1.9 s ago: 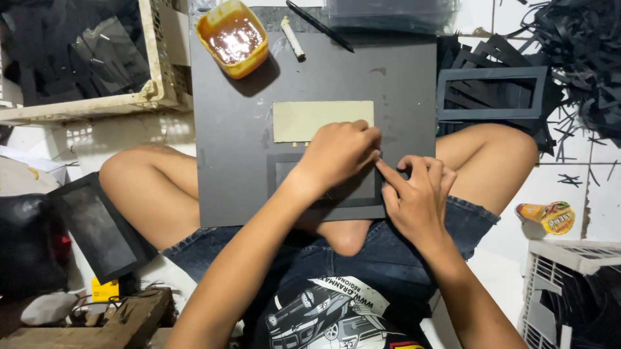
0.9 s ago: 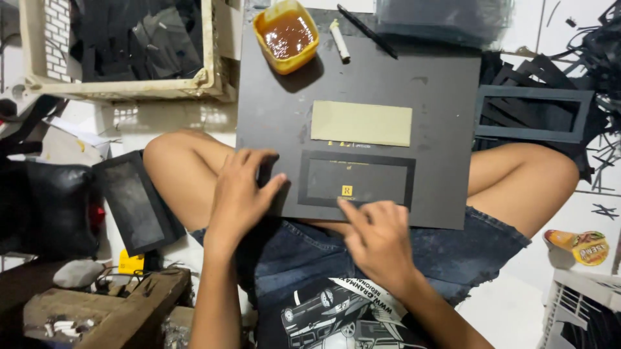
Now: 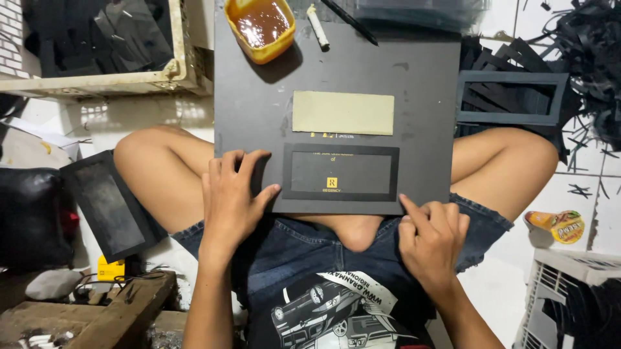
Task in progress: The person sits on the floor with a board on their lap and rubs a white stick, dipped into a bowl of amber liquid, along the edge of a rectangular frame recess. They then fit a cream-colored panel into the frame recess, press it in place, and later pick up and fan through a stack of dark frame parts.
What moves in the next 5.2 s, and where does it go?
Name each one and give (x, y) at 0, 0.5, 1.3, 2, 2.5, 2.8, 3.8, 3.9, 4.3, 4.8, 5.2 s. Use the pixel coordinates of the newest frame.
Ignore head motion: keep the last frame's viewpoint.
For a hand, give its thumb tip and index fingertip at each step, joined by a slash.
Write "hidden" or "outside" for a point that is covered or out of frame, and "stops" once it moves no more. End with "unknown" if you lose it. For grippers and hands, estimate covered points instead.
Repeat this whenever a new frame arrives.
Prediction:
black frame with clear window: (341, 173) (341, 173) (341, 173) (341, 173) (341, 173) (350, 175) (284, 175) (252, 179) (99, 203) (68, 201) (68, 200)
left hand: (278, 191)/(266, 154) (291, 148)/(279, 133) (291, 145)/(282, 129) (297, 151)/(296, 142) (297, 165)/(299, 144) (301, 165)/(300, 146) (215, 199)/(215, 189) (183, 209)/(186, 204) (91, 257)/(84, 251) (83, 253)/(73, 255) (88, 254)/(73, 258)
right hand: (408, 215)/(397, 196) (302, 174)/(288, 159) (316, 171)/(301, 154) (412, 173)/(415, 152) (417, 173)/(413, 156) (417, 173)/(413, 158) (342, 149)/(331, 142) (306, 146)/(298, 130) (78, 158)/(64, 139) (40, 150)/(25, 147) (61, 145)/(40, 146)

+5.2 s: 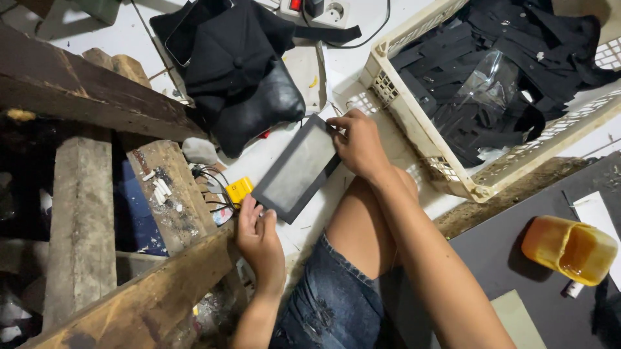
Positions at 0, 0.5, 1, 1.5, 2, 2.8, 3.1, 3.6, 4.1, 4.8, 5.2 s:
stack of black window frames: (299, 171) (299, 171) (299, 171) (299, 171) (291, 162) (288, 166) (300, 169) (481, 333) outside outside outside
left hand: (271, 215)/(250, 197) (281, 225)/(260, 206) (278, 230)/(266, 215) (274, 222)/(255, 212) (273, 189)/(268, 193) (271, 184)/(263, 196) (273, 194)/(267, 192) (426, 346)/(442, 290) outside/(507, 329) outside/(497, 339) outside/(499, 332)
right hand: (339, 137)/(329, 123) (340, 139)/(332, 132) (391, 143)/(386, 125) (394, 159)/(393, 144) (312, 124)/(325, 119) (296, 123)/(317, 131) (327, 130)/(340, 129) outside outside outside outside

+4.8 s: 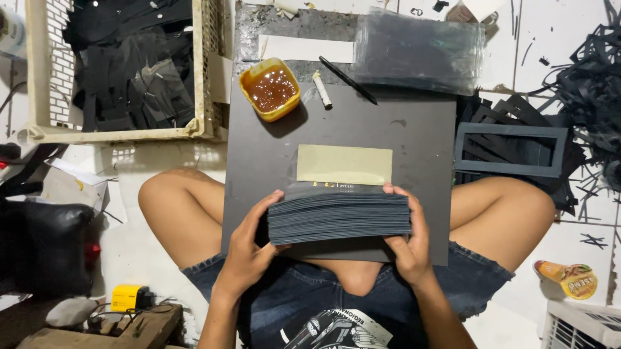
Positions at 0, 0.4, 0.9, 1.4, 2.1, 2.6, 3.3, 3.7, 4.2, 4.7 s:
left hand: (285, 246)/(278, 197) (299, 248)/(272, 192) (274, 244)/(274, 199) (284, 253)/(277, 212) (294, 237)/(283, 218) (327, 259)/(309, 190) (326, 258)/(313, 193) (322, 268)/(308, 182) (300, 254)/(313, 185) (332, 267)/(330, 188)
right hand: (384, 231)/(394, 189) (387, 230)/(398, 183) (388, 242)/(388, 193) (395, 249)/(394, 209) (399, 231)/(404, 214) (355, 250)/(369, 198) (348, 249)/(361, 197) (358, 250)/(367, 190) (368, 257)/(363, 188) (348, 259)/(351, 195)

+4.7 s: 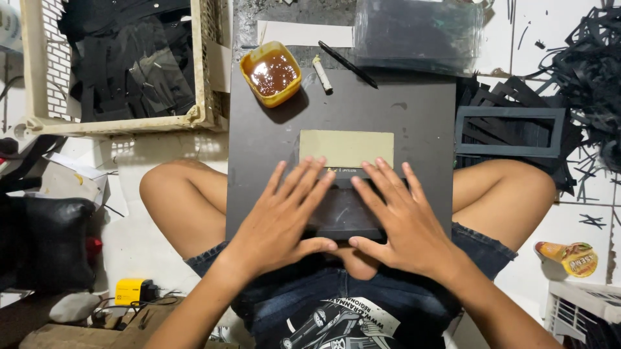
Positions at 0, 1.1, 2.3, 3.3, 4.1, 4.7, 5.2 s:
left hand: (336, 251)/(332, 171) (334, 239)/(333, 178) (235, 188)/(247, 147) (252, 196)/(275, 162) (262, 199)/(279, 161) (310, 221)/(309, 202) (291, 218)/(276, 191)
right hand: (351, 242)/(353, 176) (386, 238)/(389, 185) (431, 209)/(430, 164) (428, 207)/(417, 174) (422, 208)/(412, 171) (383, 227)/(383, 206) (401, 224)/(405, 194)

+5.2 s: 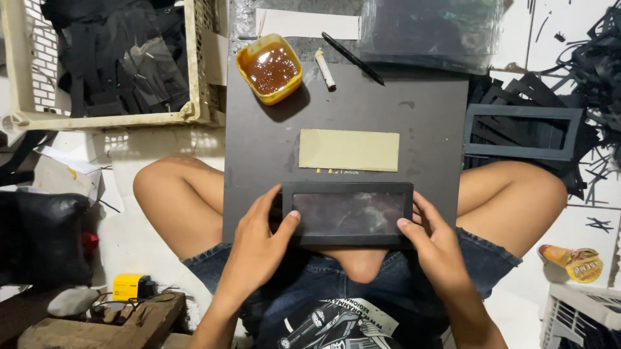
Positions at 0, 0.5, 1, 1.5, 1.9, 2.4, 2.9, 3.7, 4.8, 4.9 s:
stack of black window frames: (347, 213) (347, 213) (347, 212) (347, 213) (348, 221) (350, 224) (354, 230) (360, 214) (358, 206) (356, 210)
left hand: (293, 217)/(277, 189) (290, 213)/(284, 196) (281, 209)/(277, 194) (287, 209)/(282, 196) (282, 210)/(278, 198) (290, 214)/(282, 199) (291, 239)/(292, 203) (289, 238)/(289, 194) (290, 233)/(283, 191) (292, 241)/(282, 198)
right hand: (404, 226)/(408, 194) (400, 222)/(396, 202) (410, 226)/(405, 193) (411, 226)/(399, 192) (420, 221)/(406, 197) (411, 219)/(393, 197) (414, 247)/(404, 210) (416, 239)/(419, 189) (417, 226)/(419, 187) (415, 228)/(414, 187)

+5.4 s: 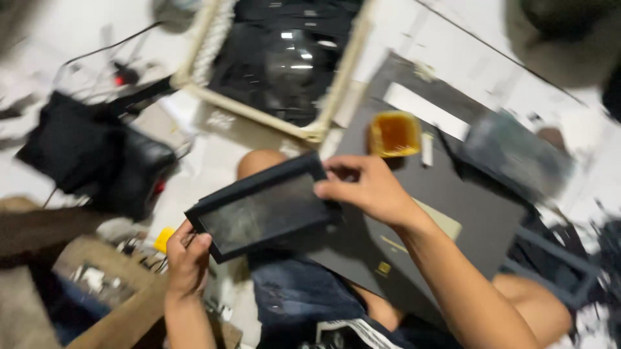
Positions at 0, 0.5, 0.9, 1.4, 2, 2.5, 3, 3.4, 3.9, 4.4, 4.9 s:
stack of black window frames: (262, 207) (197, 176) (192, 171) (188, 169) (198, 177) (165, 160) (185, 196) (204, 196) (165, 192) (130, 198) (158, 181)
black frame with clear window: hidden hidden hidden hidden hidden (211, 171) (218, 161) (229, 146) (243, 143) (263, 179) (373, 245)
left hand: (212, 234)/(207, 211) (180, 214)/(184, 210) (177, 217)/(187, 215) (208, 198)/(160, 178) (202, 198)/(172, 160) (148, 179)/(172, 166) (147, 233)/(214, 164) (159, 232)/(230, 179) (126, 216)/(205, 164) (65, 237)/(161, 164) (135, 229)/(196, 156)
right hand: (316, 194)/(322, 177) (192, 135)/(212, 136) (187, 127)/(195, 118) (299, 224)/(294, 216) (364, 246)/(362, 237) (360, 243)/(360, 230) (311, 236)/(306, 224) (272, 207)/(266, 201) (266, 162)/(278, 133) (295, 182)/(293, 164) (381, 288)/(378, 264)

